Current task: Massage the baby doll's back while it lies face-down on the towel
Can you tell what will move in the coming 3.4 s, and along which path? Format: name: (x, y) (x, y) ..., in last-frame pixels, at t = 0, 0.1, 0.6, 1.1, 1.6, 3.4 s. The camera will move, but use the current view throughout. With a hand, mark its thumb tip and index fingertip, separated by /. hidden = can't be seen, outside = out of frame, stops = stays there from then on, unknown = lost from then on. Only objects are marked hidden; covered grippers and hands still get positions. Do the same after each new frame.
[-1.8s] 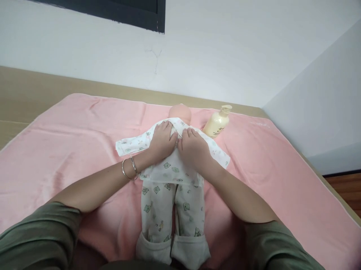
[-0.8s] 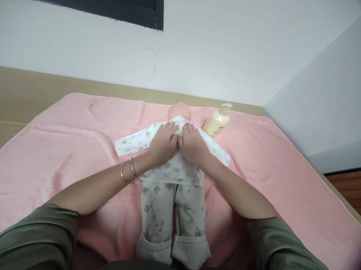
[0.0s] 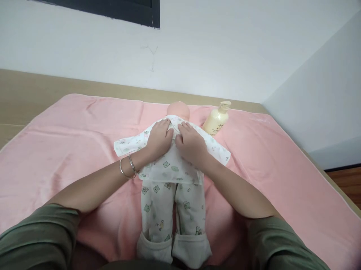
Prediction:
left hand: (171, 127)/(174, 122) (175, 134)/(178, 126) (170, 126)/(172, 130) (171, 127)/(175, 130) (167, 129)/(172, 122) (168, 130)/(169, 123)
right hand: (179, 133)/(177, 125) (183, 128)/(183, 122) (179, 134)/(179, 123) (172, 143)/(173, 127) (188, 125)/(184, 109) unknown

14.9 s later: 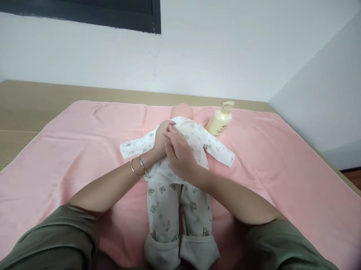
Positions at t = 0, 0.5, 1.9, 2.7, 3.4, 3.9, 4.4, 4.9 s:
right hand: (167, 141)/(159, 132) (172, 137)/(167, 126) (177, 143)/(180, 126) (181, 130)/(184, 118) (181, 129)/(186, 124) (183, 131)/(184, 128) (182, 131)/(184, 125) (183, 128)/(186, 123)

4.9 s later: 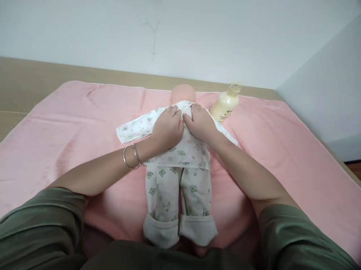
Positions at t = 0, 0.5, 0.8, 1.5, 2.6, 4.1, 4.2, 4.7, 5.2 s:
left hand: (181, 119)/(184, 116) (178, 113)/(179, 109) (178, 112)/(179, 110) (178, 114)/(178, 106) (177, 116)/(176, 108) (176, 111)/(177, 111) (178, 113)/(179, 112) (176, 111)/(177, 113) (175, 114)/(180, 111)
right hand: (184, 112)/(188, 108) (182, 115)/(182, 109) (183, 109)/(186, 108) (185, 110)/(185, 111) (185, 114)/(188, 106) (182, 118)/(182, 110) (184, 114)/(182, 110) (184, 121)/(180, 112) (183, 116)/(184, 112)

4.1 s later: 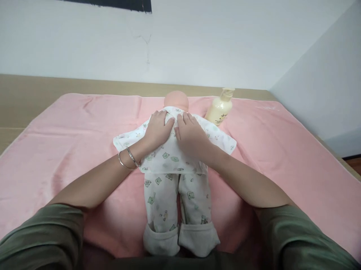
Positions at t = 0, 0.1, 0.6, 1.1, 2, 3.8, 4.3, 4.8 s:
left hand: (171, 118)/(172, 118) (173, 120)/(174, 119) (171, 118)/(172, 119) (170, 121)/(175, 118) (174, 127)/(178, 117) (173, 27)/(181, 33) (154, 29)/(166, 32) (171, 61)/(183, 64)
right hand: (177, 125)/(177, 117) (179, 121)/(177, 116) (180, 128)/(175, 119) (178, 123)/(179, 118) (182, 116)/(185, 115) unknown

